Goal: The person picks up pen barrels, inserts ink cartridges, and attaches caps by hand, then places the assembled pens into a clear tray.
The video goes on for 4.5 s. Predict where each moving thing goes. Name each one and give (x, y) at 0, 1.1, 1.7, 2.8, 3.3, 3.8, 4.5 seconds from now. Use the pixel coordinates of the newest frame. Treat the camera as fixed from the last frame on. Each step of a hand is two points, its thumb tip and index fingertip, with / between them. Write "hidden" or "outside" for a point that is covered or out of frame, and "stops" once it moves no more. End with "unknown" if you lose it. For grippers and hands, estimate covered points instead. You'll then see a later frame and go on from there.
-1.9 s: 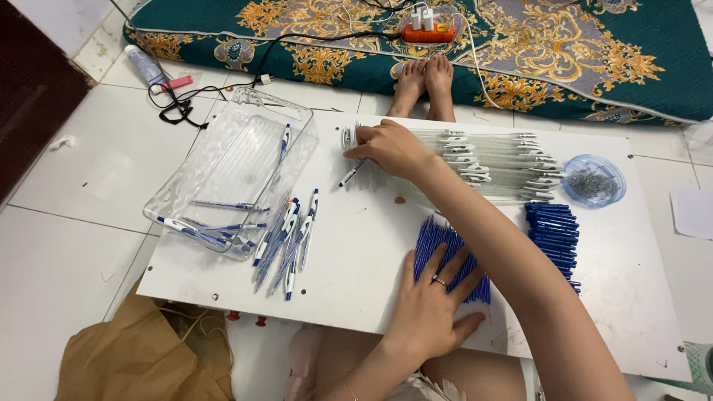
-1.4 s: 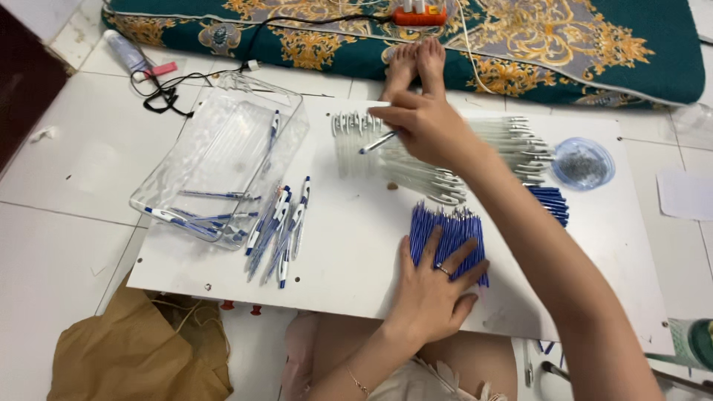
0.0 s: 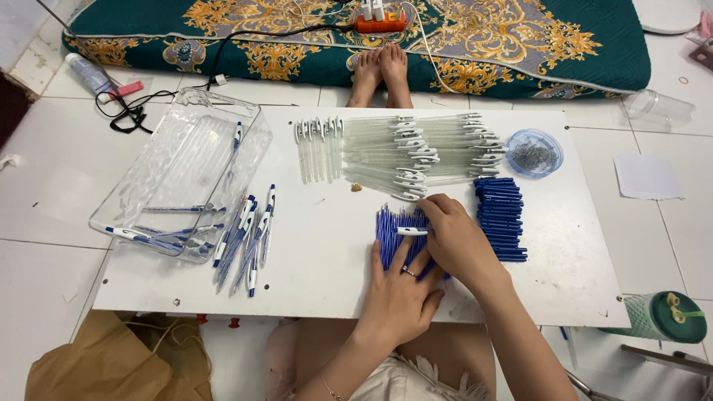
blue and white clear pen: (421, 232) (421, 229) (425, 226) (415, 229) (411, 227) (392, 220) (394, 222)
left hand: (441, 293)/(447, 264) (458, 290)/(458, 277) (455, 281)/(452, 269) (453, 280)/(451, 268) (455, 287)/(449, 265) (436, 289)/(434, 256) (434, 288)/(432, 253)
right hand: (442, 229)/(419, 203) (437, 224)/(420, 208) (439, 224)/(418, 209) (432, 224)/(407, 207) (429, 223)/(407, 206) (407, 212)/(388, 206) (408, 217)/(386, 210)

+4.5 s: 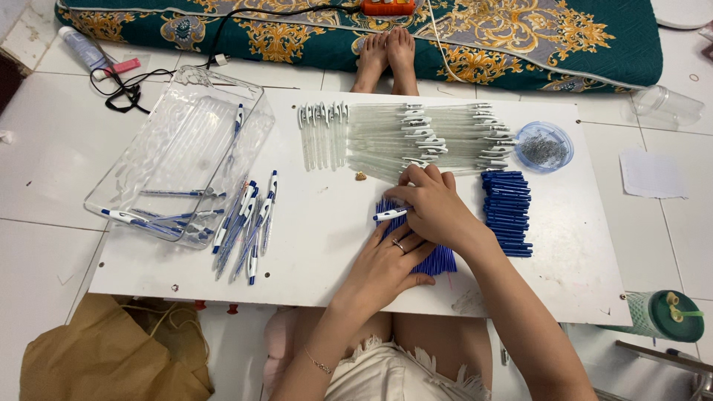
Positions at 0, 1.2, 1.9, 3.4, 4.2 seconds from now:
blue and white clear pen: (399, 212) (395, 211) (551, 326) (471, 301) (500, 209)
clear pen barrel with white clip: hidden hidden (271, 200) (425, 246) (432, 168)
left hand: (438, 280)/(437, 245) (438, 280)/(436, 244) (288, 219)/(280, 214) (412, 256)/(423, 250) (422, 169)/(436, 155)
right hand: (413, 207)/(391, 199) (412, 207)/(387, 200) (540, 274)/(528, 264) (423, 255)/(432, 262) (463, 159)/(458, 161)

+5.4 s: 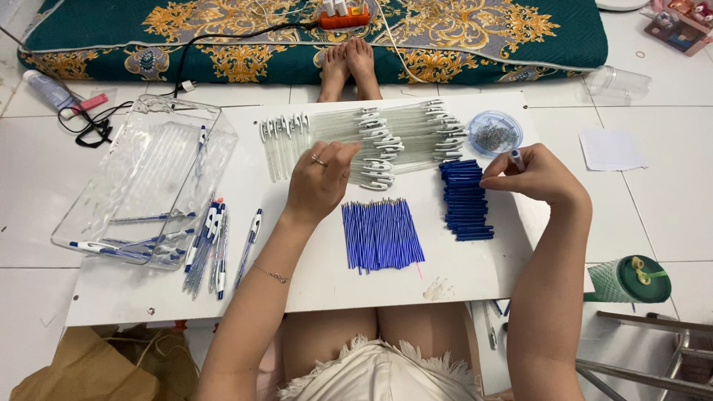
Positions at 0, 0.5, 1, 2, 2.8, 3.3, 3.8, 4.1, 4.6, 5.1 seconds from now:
blue and white clear pen: (516, 159) (494, 161) (439, 184) (462, 163) (528, 108) (525, 95) (343, 177) (302, 172) (303, 169) (441, 147)
clear pen barrel with white clip: (352, 163) (344, 161) (382, 157) (442, 183) (510, 165) (500, 142) (358, 130) (301, 128) hidden hidden
clear pen barrel with white clip: (247, 250) (247, 250) (247, 250) (247, 250) (247, 250) (247, 250) (247, 250) (245, 240) (251, 217) (351, 117)
blue ink cartridge: hidden hidden hidden (395, 167) (354, 204) (335, 233) hidden hidden hidden hidden
left hand: (344, 159)/(361, 144) (321, 141)/(319, 137) (367, 158)/(367, 147) (378, 173)/(387, 166) (350, 228)/(352, 226) (339, 248)/(338, 246) (330, 250)/(323, 245) (255, 250)/(242, 239) (252, 239)/(250, 225) (352, 124)/(371, 105)
right hand: (481, 187)/(485, 179) (480, 195)/(482, 184) (410, 172)/(408, 146) (416, 159)/(418, 160) (496, 125)/(507, 140) (504, 112)/(495, 128) (345, 140)/(333, 146) (309, 143)/(297, 147) (312, 137)/(276, 137) (420, 123)/(395, 134)

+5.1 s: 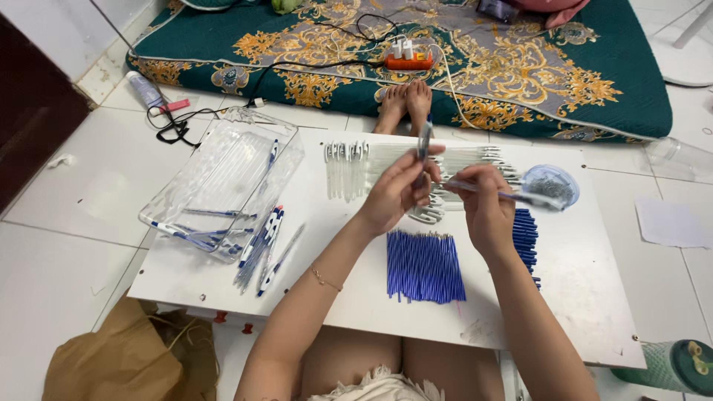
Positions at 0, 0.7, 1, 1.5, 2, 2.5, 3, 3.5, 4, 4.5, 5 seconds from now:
blue and white clear pen: (504, 195) (487, 210) (475, 235) (539, 198) (585, 267) (561, 287) (506, 252) (630, 184) (550, 181) (613, 169) (642, 159)
clear pen barrel with white clip: (423, 156) (438, 185) (441, 186) (451, 198) (435, 192) (435, 210) (455, 197) (542, 164) (519, 222) (576, 204) (583, 190)
blue ink cartridge: hidden hidden hidden hidden hidden hidden hidden (462, 193) (460, 197) (409, 238) hidden
left hand: (422, 161)/(441, 147) (436, 195)/(447, 174) (435, 200)/(440, 179) (436, 205)/(449, 189) (430, 195)/(445, 189) (438, 203)/(443, 178) (425, 187)/(418, 181) (440, 204)/(450, 208) (443, 203)/(455, 206) (400, 261)/(409, 253) (401, 277)/(402, 266)
right hand: (486, 170)/(459, 176) (448, 187)/(454, 188) (440, 193)/(449, 198) (478, 169)/(473, 176) (539, 242)/(546, 233) (528, 272)/(528, 265) (463, 222)/(463, 192) (598, 143)/(582, 142) (489, 174)/(490, 179) (572, 164)/(570, 182) (610, 161)/(599, 155)

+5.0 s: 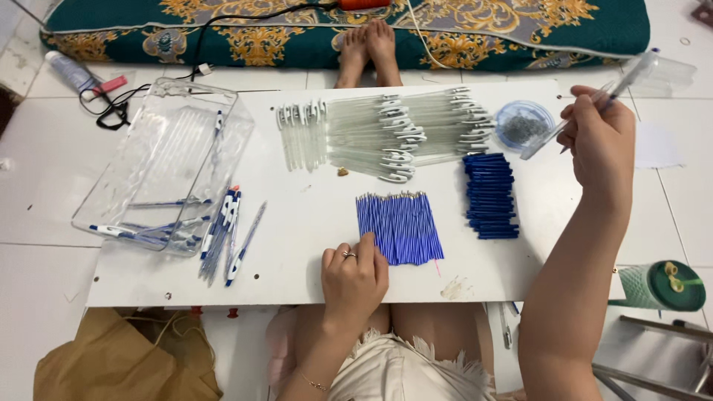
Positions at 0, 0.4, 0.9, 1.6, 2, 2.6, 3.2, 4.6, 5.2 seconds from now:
blue and white clear pen: (618, 89) (433, 111) (307, 166) (310, 149) (437, 151) (483, 137) (468, 147) (431, 180) (431, 188)
clear pen barrel with white clip: (557, 131) (425, 154) (314, 124) hidden hidden hidden hidden hidden hidden
clear pen barrel with white clip: (246, 244) (246, 244) (246, 244) (249, 228) (301, 190) (392, 110) (391, 118) (356, 114) (363, 112)
left hand: (373, 248)/(372, 237) (376, 257)/(375, 244) (370, 256)/(371, 248) (266, 245)/(249, 228) (304, 205)/(311, 187) (388, 103)/(400, 92) (391, 111)/(401, 109) (346, 103)/(346, 106) (352, 106)/(356, 100)
right hand: (584, 96)/(574, 90) (412, 118)/(407, 116) (320, 147)/(299, 150) (328, 140)/(297, 137) (445, 123)/(390, 160) (432, 131)/(432, 125) (414, 142)/(418, 139) (405, 143)/(411, 150) (406, 146)/(412, 154)

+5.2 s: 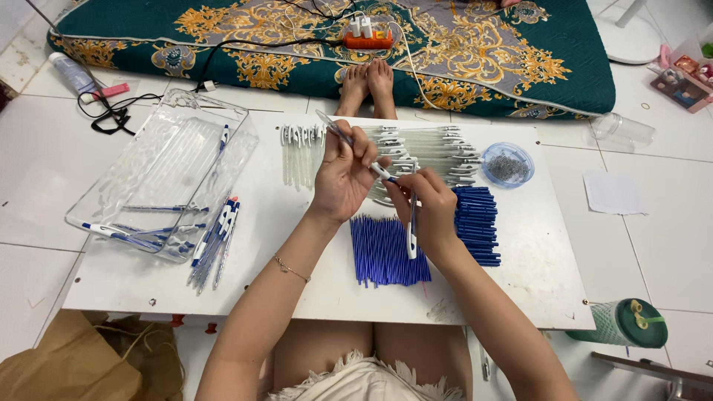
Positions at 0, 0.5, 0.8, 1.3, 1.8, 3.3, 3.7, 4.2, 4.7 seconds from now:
blue and white clear pen: (412, 219) (412, 217) (419, 218) (432, 210) (424, 208) (473, 260) (395, 276) (437, 271) (465, 285)
clear pen barrel with white clip: (354, 146) (360, 146) (318, 131) (337, 137) (348, 144) (379, 162) (377, 161) (401, 182) (422, 222)
blue ink cartridge: hidden hidden (372, 167) (402, 168) (388, 159) (450, 207) (411, 239) hidden hidden
dark blue pen plunger cap: (394, 180) hidden hidden hidden hidden (411, 151) (409, 147) (434, 180) (448, 233)
left hand: (344, 139)/(349, 134) (353, 139)/(356, 126) (298, 120)/(302, 105) (324, 122)/(329, 109) (331, 134)/(337, 121) (403, 159)/(401, 169) (399, 154)/(401, 159) (424, 188)/(427, 187) (445, 238)/(436, 240)
right hand: (391, 179)/(397, 187) (387, 178)/(383, 171) (383, 178)/(382, 177) (407, 165)/(397, 168) (390, 174)/(391, 171) (439, 210)/(441, 207) (411, 247)/(412, 239) (422, 227)/(427, 212) (445, 239)/(443, 235)

